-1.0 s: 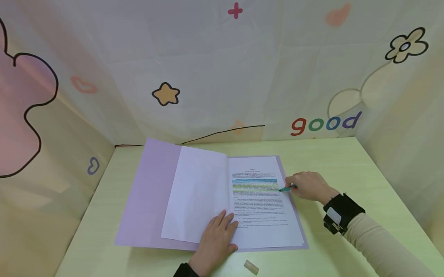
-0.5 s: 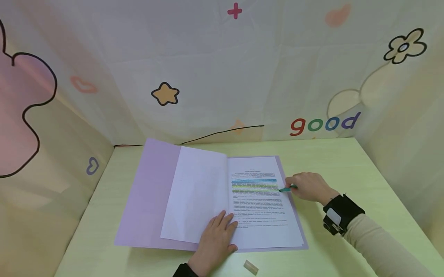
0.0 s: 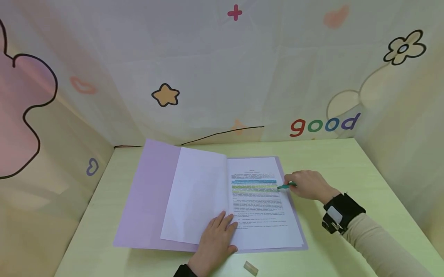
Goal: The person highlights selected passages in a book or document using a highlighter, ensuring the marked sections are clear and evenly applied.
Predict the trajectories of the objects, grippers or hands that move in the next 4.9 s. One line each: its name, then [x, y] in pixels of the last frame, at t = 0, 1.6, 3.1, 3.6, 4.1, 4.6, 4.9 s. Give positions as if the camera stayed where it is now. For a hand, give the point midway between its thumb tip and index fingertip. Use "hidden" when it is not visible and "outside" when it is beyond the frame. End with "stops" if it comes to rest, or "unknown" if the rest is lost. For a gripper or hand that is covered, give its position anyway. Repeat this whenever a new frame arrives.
green highlighter pen: [286, 186] [242, 191] [239, 192] [240, 192] [245, 191] [249, 191] [251, 192]
right hand: [286, 184] [246, 187] [242, 188] [243, 187] [246, 187] [251, 187] [253, 187]

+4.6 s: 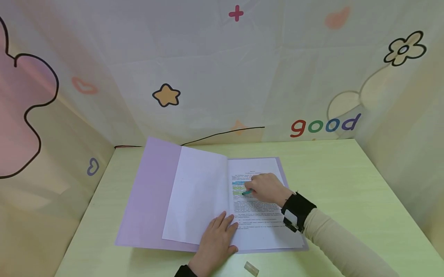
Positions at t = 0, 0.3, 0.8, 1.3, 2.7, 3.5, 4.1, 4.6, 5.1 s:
green highlighter pen: [249, 192] [251, 192] [256, 192] [262, 192] [277, 191] [285, 191] [289, 191] [289, 191] [285, 187]
right hand: [251, 187] [253, 188] [258, 187] [263, 188] [277, 188] [286, 188] [289, 188] [288, 188] [283, 186]

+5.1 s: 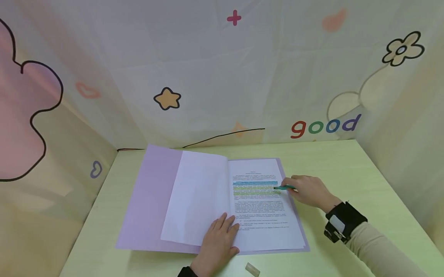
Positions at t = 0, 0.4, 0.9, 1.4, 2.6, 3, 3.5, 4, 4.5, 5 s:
green highlighter pen: [285, 188] [284, 186] [282, 185] [281, 186] [281, 187] [283, 186] [284, 186] [285, 186] [288, 182] [292, 174]
printed page with blue and yellow-green highlights: [263, 204] [263, 204] [263, 204] [263, 204] [263, 204] [264, 204] [264, 203] [264, 203] [263, 201] [261, 195]
left hand: [240, 231] [243, 231] [254, 229] [267, 233] [265, 231] [265, 231] [265, 230] [265, 228] [265, 223] [259, 215]
right hand: [284, 186] [283, 184] [282, 183] [281, 185] [281, 185] [282, 185] [284, 185] [284, 184] [287, 180] [291, 173]

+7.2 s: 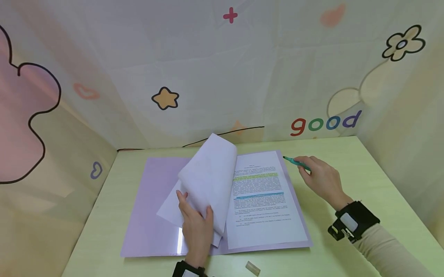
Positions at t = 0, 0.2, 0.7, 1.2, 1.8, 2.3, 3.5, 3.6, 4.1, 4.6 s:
green highlighter pen: [298, 163] [297, 163] [296, 163] [298, 164] [297, 164] [292, 167] [289, 169] [288, 169] [285, 173] [275, 179]
printed page with blue and yellow-green highlights: [210, 179] [212, 182] [214, 181] [211, 183] [212, 188] [208, 187] [198, 196] stops
left hand: [199, 196] [203, 191] [204, 195] [202, 210] [215, 202] [234, 196] [236, 211] [236, 215] [241, 232] [241, 232]
right hand: [295, 163] [295, 162] [294, 163] [296, 163] [295, 164] [290, 167] [287, 169] [287, 170] [284, 172] [273, 178]

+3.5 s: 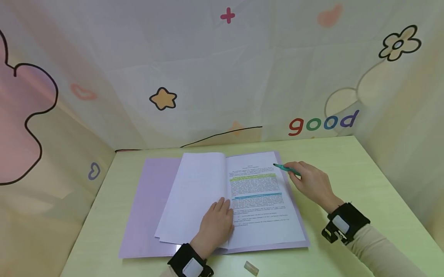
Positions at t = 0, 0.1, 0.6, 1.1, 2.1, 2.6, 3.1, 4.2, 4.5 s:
green highlighter pen: [287, 169] [287, 169] [284, 173] [273, 179] [248, 199] [243, 202] stops
left hand: [234, 212] [235, 215] [240, 232] stops
right hand: [286, 169] [285, 170] [282, 172] [272, 178] [250, 196] [245, 198] stops

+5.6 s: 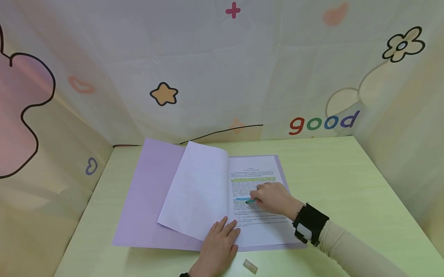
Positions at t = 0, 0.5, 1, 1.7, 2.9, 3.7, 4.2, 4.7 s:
green highlighter pen: [253, 201] [256, 201] [262, 200] [271, 199] [286, 199] [290, 198] [272, 195] [248, 199]
right hand: [255, 196] [259, 195] [265, 195] [274, 195] [287, 195] [290, 194] [272, 191] [251, 195]

